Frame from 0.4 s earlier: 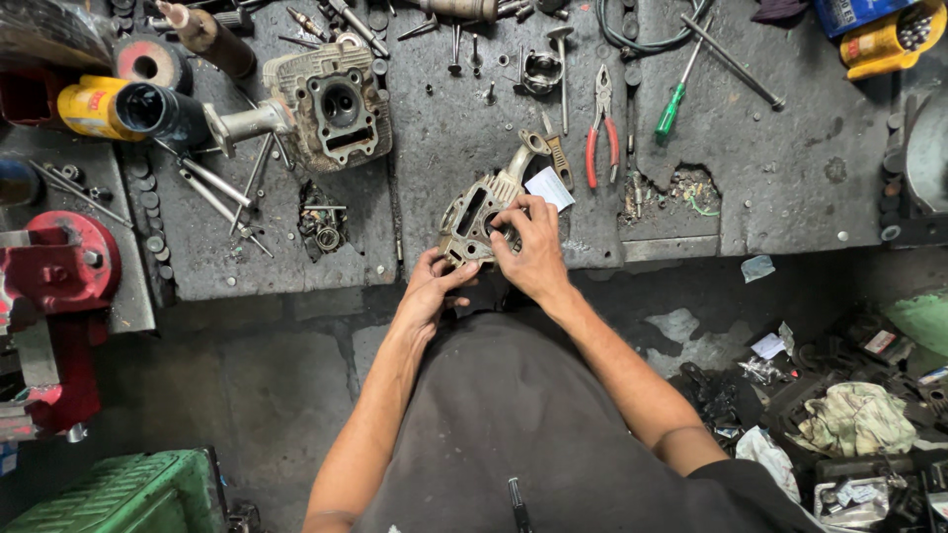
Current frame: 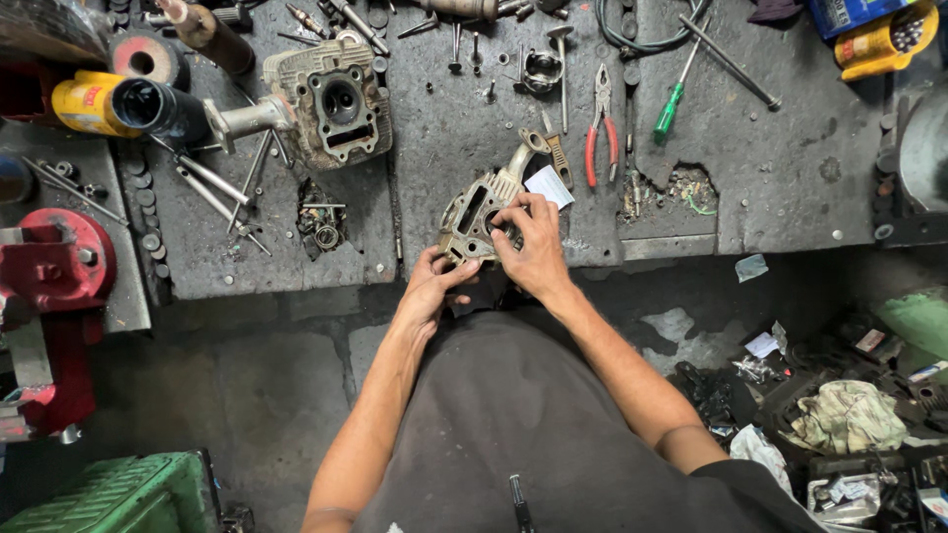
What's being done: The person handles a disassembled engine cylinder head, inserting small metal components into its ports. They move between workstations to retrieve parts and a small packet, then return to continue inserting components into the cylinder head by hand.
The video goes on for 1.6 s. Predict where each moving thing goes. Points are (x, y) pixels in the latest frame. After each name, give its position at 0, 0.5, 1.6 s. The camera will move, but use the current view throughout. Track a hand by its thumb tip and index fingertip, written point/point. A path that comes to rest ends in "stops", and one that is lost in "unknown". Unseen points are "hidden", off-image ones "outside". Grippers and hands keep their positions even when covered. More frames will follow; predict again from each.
engine cylinder head with intake pipe: (483, 216) (486, 218) (428, 225)
left hand: (476, 263)/(454, 244) (478, 261)/(453, 242) (422, 282)/(416, 263)
right hand: (494, 233)/(495, 218) (508, 215)/(516, 193) (442, 255)/(441, 229)

